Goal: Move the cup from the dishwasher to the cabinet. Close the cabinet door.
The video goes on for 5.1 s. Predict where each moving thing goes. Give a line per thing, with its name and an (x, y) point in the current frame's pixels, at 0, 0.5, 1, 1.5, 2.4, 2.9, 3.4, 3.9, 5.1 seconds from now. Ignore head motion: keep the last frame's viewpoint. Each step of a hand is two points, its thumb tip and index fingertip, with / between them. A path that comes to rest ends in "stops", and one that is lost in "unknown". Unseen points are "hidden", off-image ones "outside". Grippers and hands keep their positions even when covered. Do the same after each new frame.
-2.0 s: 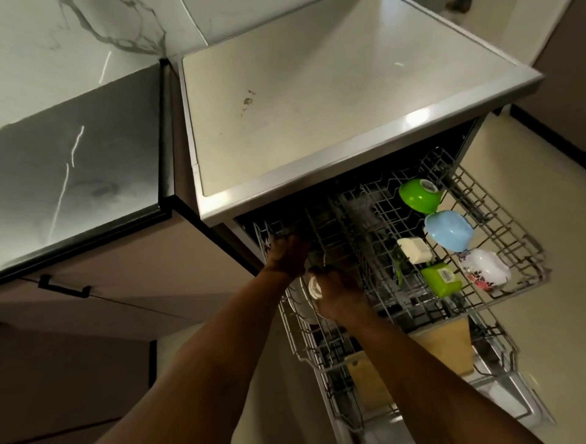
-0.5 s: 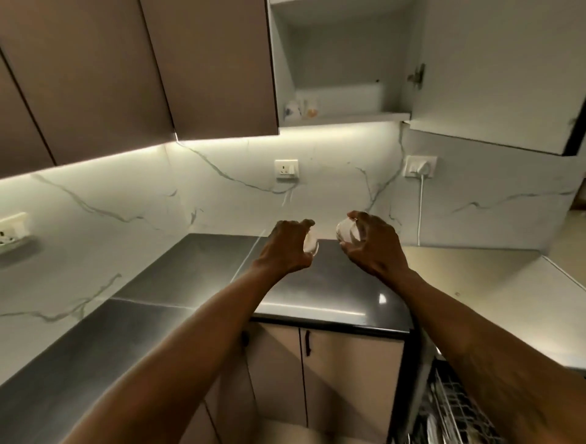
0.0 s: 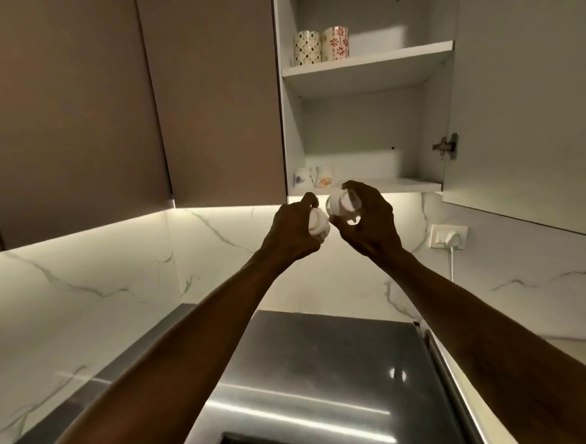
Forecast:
small white cup with orange motif: (317, 223) (340, 164) (350, 175) (352, 174) (352, 172) (352, 172) (352, 172) (352, 172) hidden
small white cup with dark pattern: (342, 205) (367, 159) (371, 172) (371, 171) (374, 173) (374, 173) (374, 173) (374, 173) hidden
brown cabinet door with taped drawing: (520, 105) (520, 105) (520, 105) (520, 105) (520, 105) (520, 105) (520, 105) (540, 3) (382, 84)
left hand: (324, 238)/(314, 211) (345, 175)/(341, 154) (354, 176)/(351, 162) (352, 175)/(350, 161) (363, 197)/(352, 171) (451, 228)/(421, 188) outside outside (283, 191)/(279, 182)
right hand: (333, 218)/(348, 187) (355, 167)/(377, 148) (362, 175)/(378, 158) (362, 177)/(385, 157) (384, 184)/(392, 163) (455, 203)/(467, 174) outside outside (280, 179)/(308, 153)

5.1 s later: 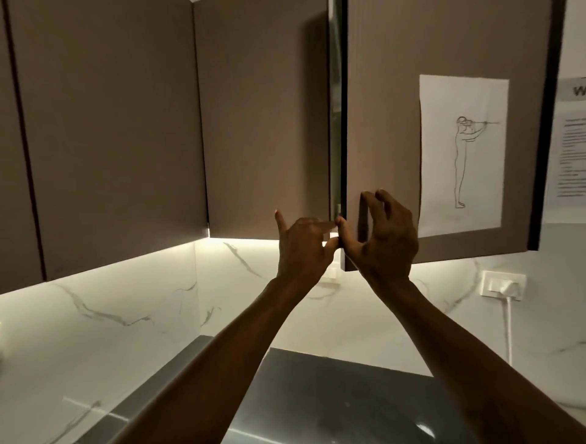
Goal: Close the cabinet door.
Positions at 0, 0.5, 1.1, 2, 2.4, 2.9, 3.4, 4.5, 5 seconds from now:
brown cabinet door with taped drawing: (444, 124) (436, 132) (442, 131) (430, 114) stops
plain brown cabinet door: (266, 119) (266, 119) (266, 119) (266, 119) (260, 146) (235, 129) (228, 103) (298, 93) (391, 271)
left hand: (340, 232)/(334, 222) (323, 222)/(321, 197) (328, 220)/(326, 197) (223, 223)/(217, 234) (210, 221)/(221, 223) (177, 231)/(198, 233) (194, 241)/(217, 249) (341, 291)/(313, 258) outside
right hand: (340, 221)/(371, 193) (324, 213)/(346, 194) (327, 210)/(344, 194) (249, 231)/(253, 209) (250, 234)/(256, 214) (204, 226)/(220, 210) (198, 229)/(236, 206) (339, 308)/(367, 262) outside

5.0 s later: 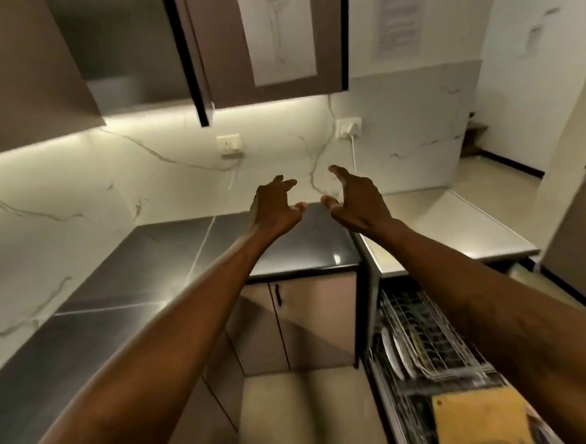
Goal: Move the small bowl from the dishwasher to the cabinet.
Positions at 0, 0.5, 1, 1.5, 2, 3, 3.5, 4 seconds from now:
small white square bowl: hidden (490, 332) (490, 332) hidden hidden (435, 312) (305, 302) (198, 258)
small green square bowl: hidden (506, 356) (506, 356) (506, 356) (500, 358) (459, 310) (338, 285) (218, 247)
left hand: (307, 206)/(293, 181) (467, 298)/(446, 278) (495, 309)/(488, 303) (501, 326)/(494, 318) (500, 339)/(491, 324) (444, 323)/(433, 305) (307, 318)/(301, 282) (198, 274)/(197, 244)
right hand: (323, 199)/(332, 166) (481, 277)/(478, 252) (531, 298)/(521, 282) (516, 345)/(508, 339) (517, 362)/(505, 357) (466, 323)/(453, 297) (343, 304)/(334, 271) (221, 266)/(220, 236)

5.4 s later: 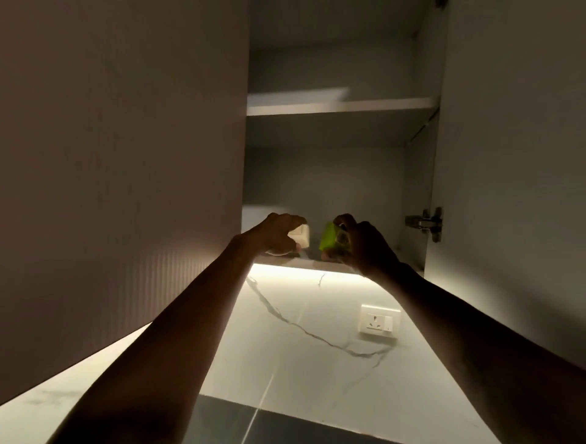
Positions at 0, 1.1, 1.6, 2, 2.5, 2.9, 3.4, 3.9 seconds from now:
small green square bowl: (331, 238) (336, 251) (336, 251) (336, 251) hidden hidden hidden hidden
left hand: (295, 251)/(301, 221) (295, 269)/(284, 236) (368, 430)/(347, 351) outside unknown
right hand: (323, 259)/(338, 225) (335, 268)/(351, 241) outside/(428, 400) unknown

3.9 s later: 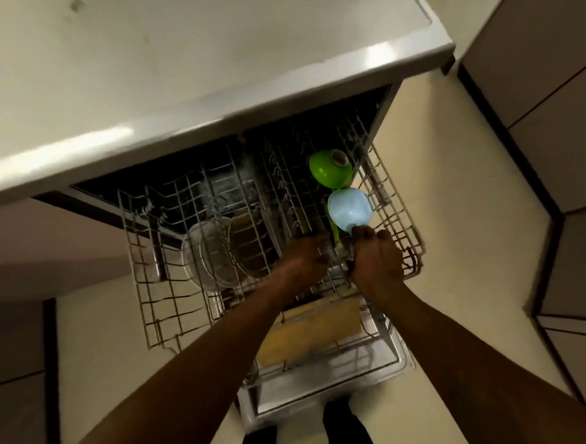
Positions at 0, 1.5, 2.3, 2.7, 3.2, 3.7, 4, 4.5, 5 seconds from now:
white bowl with red flowers: hidden (285, 239) (264, 253) (249, 278) outside hidden hidden hidden hidden
light blue bowl: (350, 209) (294, 209) (269, 224) (255, 250) (151, 329) hidden hidden hidden hidden
round green bowl: (331, 168) (331, 168) (319, 168) (282, 217) (125, 277) hidden hidden hidden hidden
left hand: (324, 259)/(327, 232) (254, 200)/(284, 205) (249, 208)/(260, 211) (218, 212)/(253, 223) outside/(122, 246) unknown
right hand: (357, 273)/(357, 244) (309, 199)/(310, 198) (315, 187)/(326, 184) (297, 200)/(297, 201) (33, 241)/(101, 213) unknown

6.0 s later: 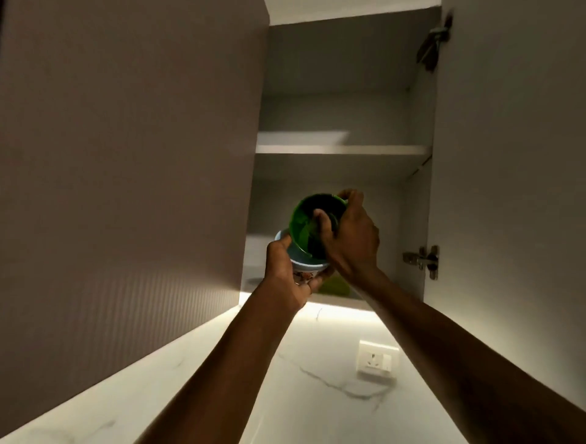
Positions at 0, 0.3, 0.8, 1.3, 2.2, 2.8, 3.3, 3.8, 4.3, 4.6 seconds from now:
white bowl with red flowers: (305, 274) (314, 227) (321, 193) (317, 179) (309, 155) (291, 105) (310, 131) (310, 137) (300, 137) (302, 138)
light blue bowl: (298, 254) (313, 205) (320, 172) (318, 159) (309, 132) (333, 117) (329, 137) stops
round green bowl: (318, 225) (333, 164) (358, 128) (370, 133) (392, 138) stops
left hand: (299, 232)/(305, 240) (301, 198)/(307, 207) (312, 167)/(311, 180) (307, 151)/(309, 163) (283, 110)/(297, 133) (310, 100)/(281, 96) (322, 138)/(311, 124) (313, 137)/(313, 134) (305, 136)/(298, 132) (299, 136)/(299, 144)
right hand: (324, 210)/(340, 198) (344, 167)/(346, 143) (360, 132)/(358, 114) (362, 139)/(371, 129) (310, 121)/(327, 133) (346, 115)/(344, 84) (333, 134)/(327, 127) (334, 135)/(326, 134) (334, 133)/(338, 133) (336, 136)/(333, 143)

